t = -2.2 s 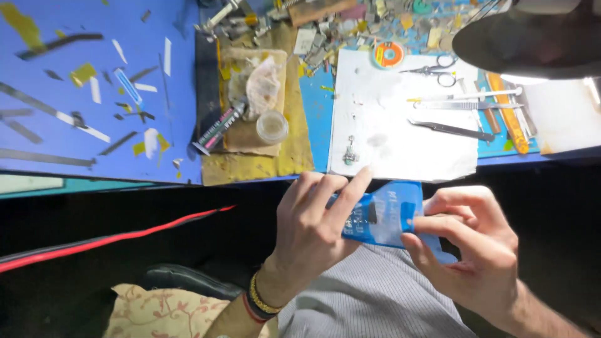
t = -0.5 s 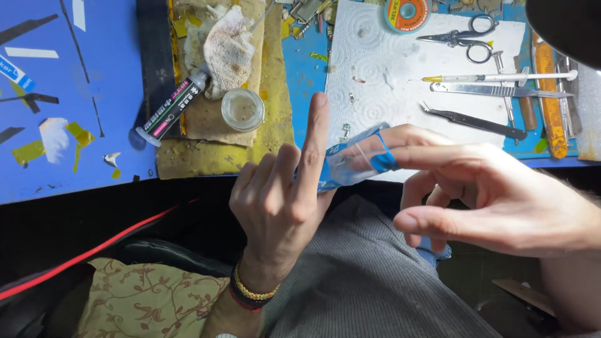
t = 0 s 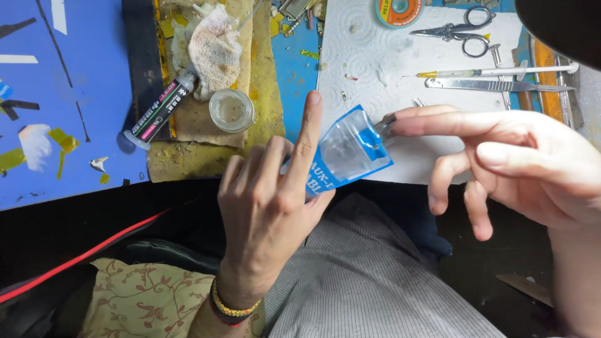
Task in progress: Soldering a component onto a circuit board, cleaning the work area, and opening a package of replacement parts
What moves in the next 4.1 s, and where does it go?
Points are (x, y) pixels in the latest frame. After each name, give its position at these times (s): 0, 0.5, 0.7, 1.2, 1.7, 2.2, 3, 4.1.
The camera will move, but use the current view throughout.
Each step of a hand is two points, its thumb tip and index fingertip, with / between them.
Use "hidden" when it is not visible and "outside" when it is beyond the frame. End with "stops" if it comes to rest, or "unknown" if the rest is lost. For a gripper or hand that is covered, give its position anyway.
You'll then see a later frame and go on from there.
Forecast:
blue and clear AUX cable pouch: (336, 158) (322, 158) (326, 158) (327, 152) (326, 158) (328, 155) (285, 169) (290, 121)
black component carrier strip: (385, 128) (403, 129) (403, 129) (403, 125) (406, 128) (405, 122) (405, 127) (406, 127)
small crinkled clear plastic bag: hidden (378, 131) (385, 137) (387, 132) (382, 134) (380, 133) (333, 136) (318, 70)
left hand: (313, 164)/(317, 100) (308, 177)/(310, 111) (318, 175)/(312, 111) (371, 193)/(343, 105) (376, 171)/(343, 115) (381, 172)/(342, 116) (334, 169)/(285, 128) (328, 123)/(274, 82)
right hand: (477, 154)/(406, 138) (500, 142)/(443, 119) (473, 164)/(459, 119) (419, 128)/(415, 103) (431, 139)/(432, 126) (408, 131)/(407, 123) (443, 125)/(448, 107) (412, 136)/(415, 106)

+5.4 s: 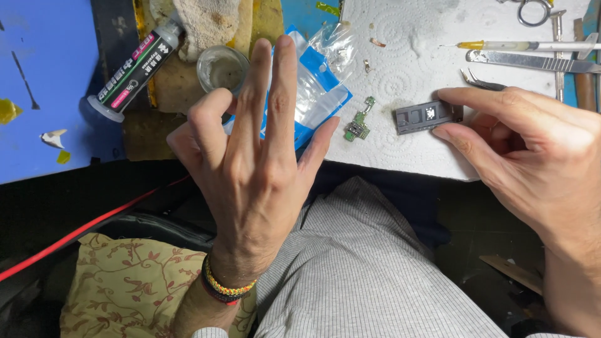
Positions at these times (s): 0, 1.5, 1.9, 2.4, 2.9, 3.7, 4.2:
blue and clear AUX cable pouch: (296, 99) (296, 102) (290, 103) (264, 111) stops
black component carrier strip: (427, 115) (430, 115) (430, 117) (430, 117) (436, 115) (444, 116) (444, 116)
small crinkled clear plastic bag: (333, 47) (352, 55) (342, 50) stops
small green circuit board: (359, 123) (359, 123) (359, 123) (360, 120) (371, 125) (371, 143) (377, 146)
left hand: (340, 107)/(284, 44) (340, 111)/(302, 59) (338, 108)/(299, 59) (369, 129)/(343, 132) (326, 117)/(356, 114) (340, 113)/(369, 112) (391, 153)/(380, 106)
right hand: (431, 127)/(444, 94) (431, 129)/(449, 93) (433, 128)/(448, 95) (433, 130)/(449, 97) (441, 130)/(455, 94) (448, 132)/(465, 93) (447, 131)/(463, 95)

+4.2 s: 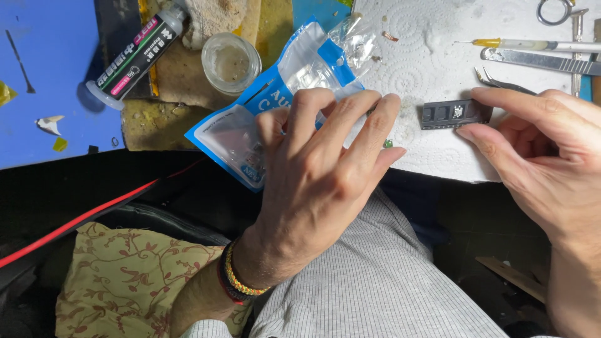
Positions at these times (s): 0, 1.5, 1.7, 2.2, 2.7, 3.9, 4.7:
blue and clear AUX cable pouch: (272, 101) (272, 101) (272, 101) (294, 96) (318, 108) (258, 105) (258, 105)
small crinkled clear plastic bag: (355, 41) (355, 41) (355, 41) (355, 44) (394, 65) (433, 71) (432, 56)
small green circuit board: (388, 141) (383, 114) stops
left hand: (400, 149)/(394, 99) (388, 130)/(339, 58) (340, 92)/(308, 47) (361, 125)/(287, 34) (372, 116)/(312, 52) (413, 59)/(428, 40) (377, 60)/(385, 75)
right hand: (458, 129)/(477, 92) (458, 128)/(476, 91) (458, 127)/(477, 90) (458, 128)/(478, 88) (429, 81)/(450, 7) (455, 65)/(478, 35) (451, 83)/(474, 29)

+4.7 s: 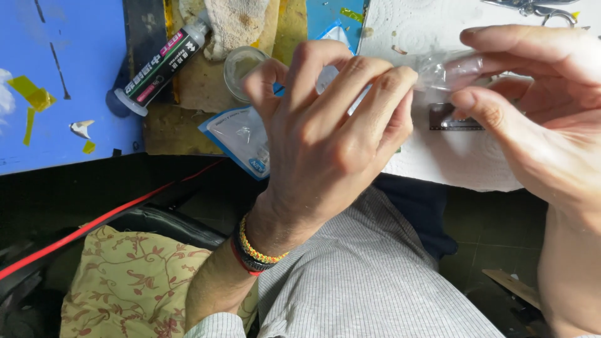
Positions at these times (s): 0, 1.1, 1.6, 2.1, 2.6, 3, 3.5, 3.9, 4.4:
blue and clear AUX cable pouch: (258, 127) (312, 98) (313, 91) (309, 97) (285, 107) (285, 107) (302, 99) (306, 103) (306, 107)
small crinkled clear plastic bag: (441, 71) (415, 79) (471, 79) stops
clear connector strip with orange label: hidden hidden (379, 93) (451, 133) (456, 124) (454, 126) (482, 69) hidden hidden
left hand: (388, 73)/(396, 88) (360, 122)/(325, 39) (349, 113)/(315, 37) (361, 118)/(332, 36) (443, 127)/(445, 95) (430, 122)/(445, 106) (349, 129)/(316, 22) (381, 106)/(309, 48) (363, 125)/(315, 64)
right hand: (458, 95)/(480, 45) (385, 85)/(390, 53) (426, 80)/(449, 76) (476, 140)/(492, 148) (480, 137)/(496, 116) (476, 141)/(497, 118) (476, 80)/(495, 59) (392, 76)/(389, 57) (366, 88)/(358, 71)

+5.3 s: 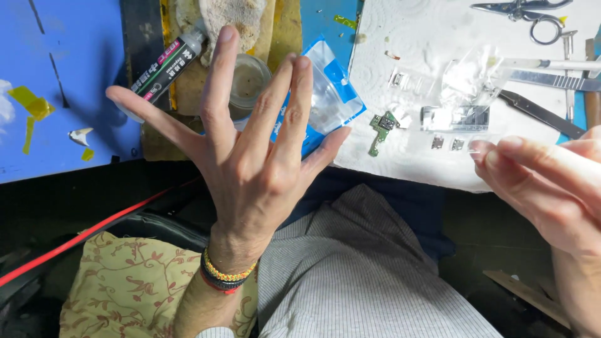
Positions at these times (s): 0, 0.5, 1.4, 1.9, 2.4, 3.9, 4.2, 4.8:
blue and clear AUX cable pouch: (310, 105) (304, 109) (323, 125) (319, 125) (314, 124) (360, 145) (342, 138) (323, 130)
clear connector strip: (449, 144) (458, 68) hidden hidden hidden hidden hidden hidden
left hand: (361, 102)/(306, 57) (358, 111)/(307, 68) (379, 145)/(339, 91) (367, 159)/(345, 99) (362, 149)/(335, 108) (356, 123)/(390, 86) (322, 94)/(358, 52) (317, 83)/(344, 34)
right hand: (511, 159)/(513, 150) (489, 92)/(502, 80) (376, 107)/(366, 109) (373, 101)/(345, 108) (375, 106)/(332, 99) (404, 152)/(393, 148) (371, 149)/(368, 148) (383, 123)/(328, 114)

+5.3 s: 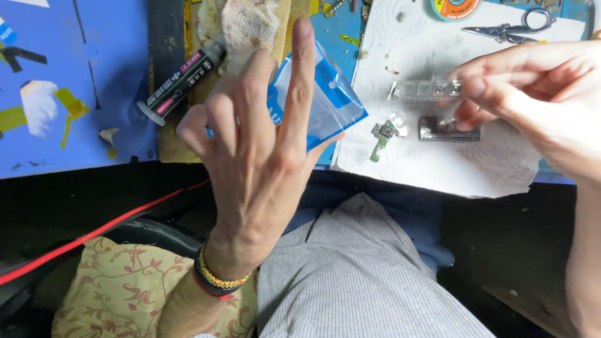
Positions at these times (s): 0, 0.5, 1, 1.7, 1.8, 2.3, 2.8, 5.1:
blue and clear AUX cable pouch: (305, 105) (308, 105) (296, 122) (291, 121) (291, 118) (305, 121) (312, 114) (421, 118)
clear connector strip: (430, 89) (446, 111) (447, 122) (482, 102) (473, 111) (440, 117) (440, 117) hidden
clear connector strip: hidden hidden hidden (402, 82) (401, 74) (393, 73) (393, 73) hidden
left hand: (254, 99)/(300, 27) (383, 101)/(351, 47) (420, 124)/(428, 104) (379, 75)/(379, 86) (379, 67)/(380, 78) (358, 141)/(316, 80) (348, 123)/(316, 58) (381, 171)/(364, 132)
right hand: (466, 85)/(459, 76) (483, 103)/(472, 85) (478, 119)/(463, 98) (500, 103)/(493, 88) (492, 113)/(493, 103) (494, 99)/(500, 76) (526, 108)/(522, 103) (517, 137)/(486, 140)

